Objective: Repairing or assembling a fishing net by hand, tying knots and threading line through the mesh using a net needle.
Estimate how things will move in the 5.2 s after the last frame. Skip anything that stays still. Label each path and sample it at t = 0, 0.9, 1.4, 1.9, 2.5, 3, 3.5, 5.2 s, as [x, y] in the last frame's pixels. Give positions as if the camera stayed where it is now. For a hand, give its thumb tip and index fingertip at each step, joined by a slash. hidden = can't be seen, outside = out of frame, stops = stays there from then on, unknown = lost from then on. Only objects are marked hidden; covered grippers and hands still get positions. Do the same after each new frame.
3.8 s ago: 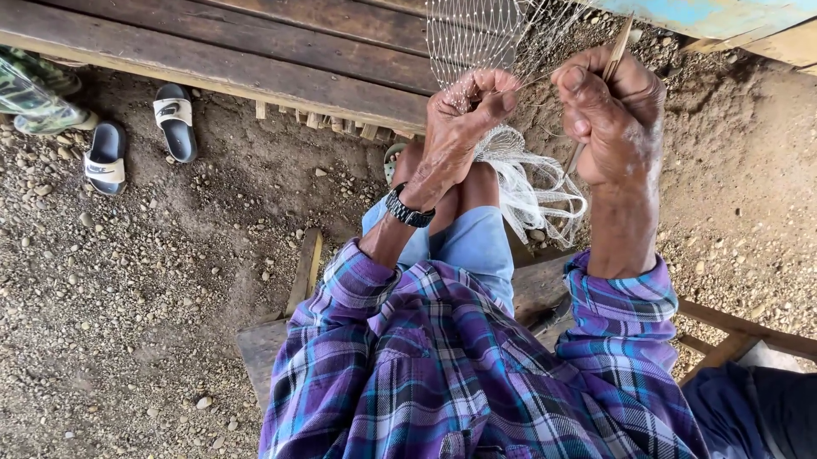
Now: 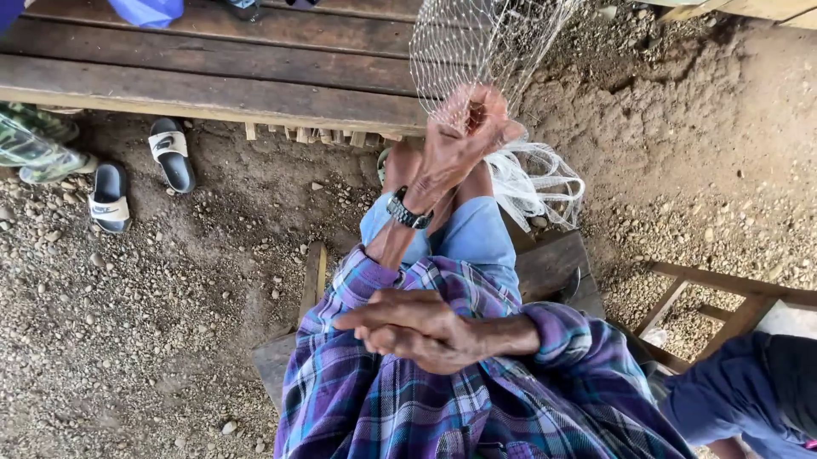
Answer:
white mesh fishing net: [470, 57] [439, 53] [449, 56] [444, 52] [440, 49] [439, 36] [436, 32] [431, 41]
slim wooden net needle: hidden [501, 105] [559, 285] [735, 250] [720, 329] [762, 195] [638, 24] [795, 93]
left hand: [495, 120]/[493, 111] [475, 97]/[478, 106] [488, 109]/[505, 100] [476, 115]/[504, 98] [481, 102]/[482, 101] [446, 84]/[481, 78] [429, 78]/[439, 90] [475, 99]/[479, 93]
right hand: [378, 338]/[350, 313] [518, 115]/[522, 103] [510, 330]/[525, 314] [815, 248]/[801, 260] outside/[784, 365] [794, 120]/[788, 103] [563, 24]/[556, 24] outside/[790, 120]

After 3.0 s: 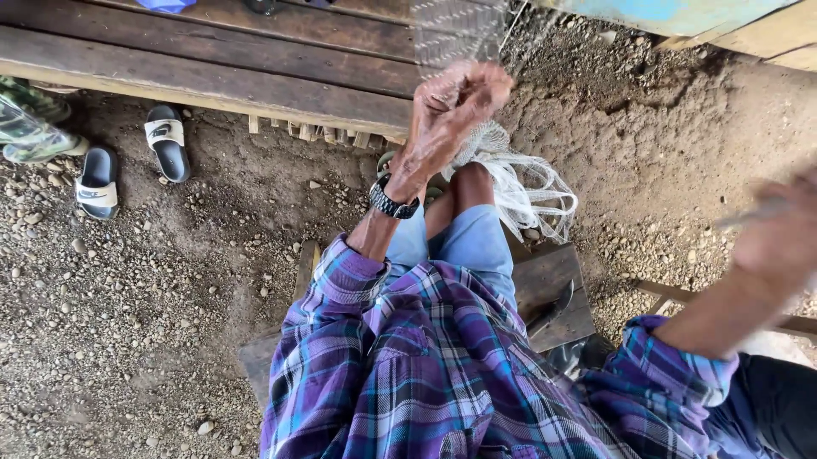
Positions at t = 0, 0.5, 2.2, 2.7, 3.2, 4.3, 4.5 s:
white mesh fishing net: [462, 38] [455, 36] [456, 42] [486, 64] [471, 65] [449, 51] [450, 45]
slim wooden net needle: [760, 212] [660, 38] [796, 115] [567, 298] [542, 289] hidden hidden
left hand: [466, 85]/[499, 83] [445, 80]/[452, 93] [495, 101]/[498, 96] [501, 109]/[527, 108] [437, 115]/[510, 112] [437, 99]/[491, 97] [491, 102]/[494, 91]
right hand: [793, 142]/[787, 125] [587, 34]/[580, 33] outside/[790, 141] [583, 275]/[580, 280] [546, 285]/[541, 277] [359, 361]/[337, 346] [467, 267]/[429, 269]

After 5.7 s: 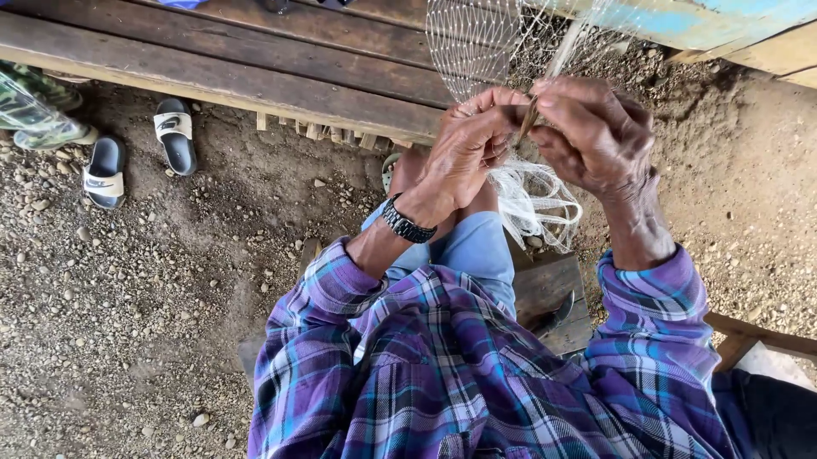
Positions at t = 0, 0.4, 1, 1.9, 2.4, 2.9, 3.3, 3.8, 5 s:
white mesh fishing net: [479, 54] [479, 53] [478, 70] [486, 82] [484, 73] [478, 72] [474, 61] [467, 42] [470, 48]
slim wooden net needle: [551, 74] [519, 182] [489, 282] [477, 267] [549, 275] hidden hidden hidden [531, 94]
left hand: [524, 113]/[521, 115] [524, 118]/[483, 97] [515, 120]/[525, 108] [512, 137]/[519, 118] [475, 110]/[501, 96] [485, 110]/[523, 111] [445, 101]/[512, 110] [517, 101]/[517, 98] [525, 105]/[519, 103]
right hand: [554, 117]/[543, 115] [536, 286]/[521, 301] [495, 255]/[486, 249] [480, 240]/[475, 239] [556, 258]/[550, 251] [519, 260]/[516, 238] [472, 274]/[451, 245] [715, 16]/outside [546, 102]/[554, 84]

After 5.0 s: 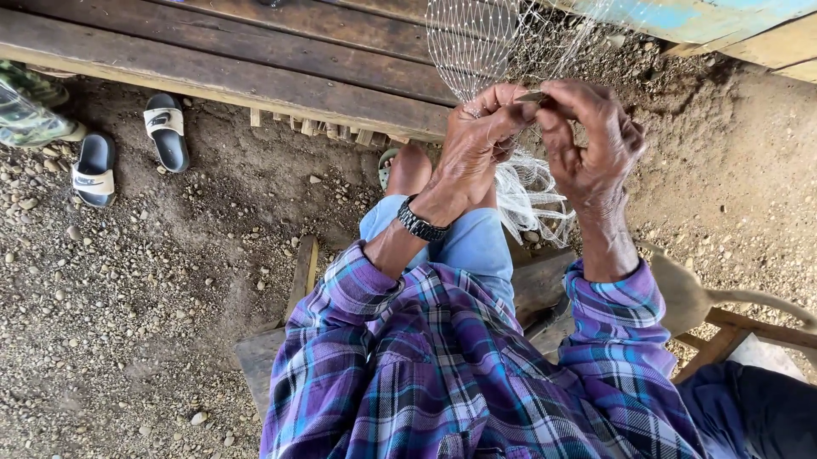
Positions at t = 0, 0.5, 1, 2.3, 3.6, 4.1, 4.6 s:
white mesh fishing net: [475, 51] [482, 46] [489, 45] [486, 67] [489, 82] [481, 66] [479, 82]
slim wooden net needle: [536, 98] [643, 130] [583, 128] hidden [590, 110] hidden hidden
left hand: [531, 111]/[525, 108] [529, 101]/[527, 101] [524, 105]/[524, 90] [531, 119]/[521, 121] [529, 142]/[534, 135] [444, 122]/[513, 119] [510, 132]/[522, 124]
right hand: [551, 106]/[560, 88] [612, 175]/[607, 159] [556, 147]/[552, 130] [483, 278]/[471, 268] [727, 121]/[663, 82] unknown

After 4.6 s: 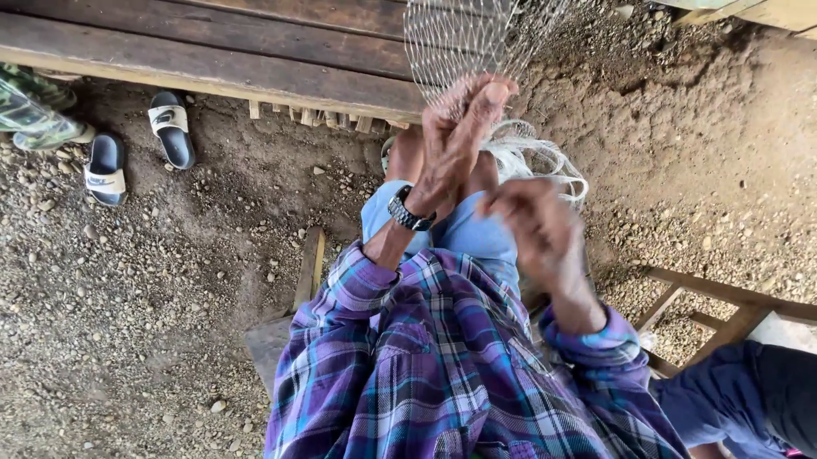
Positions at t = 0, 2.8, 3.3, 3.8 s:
white mesh fishing net: [462, 48] [436, 45] [461, 38] [468, 47]
left hand: [497, 100]/[510, 92] [473, 94]/[480, 85] [500, 108]/[498, 99] [503, 98]/[510, 116]

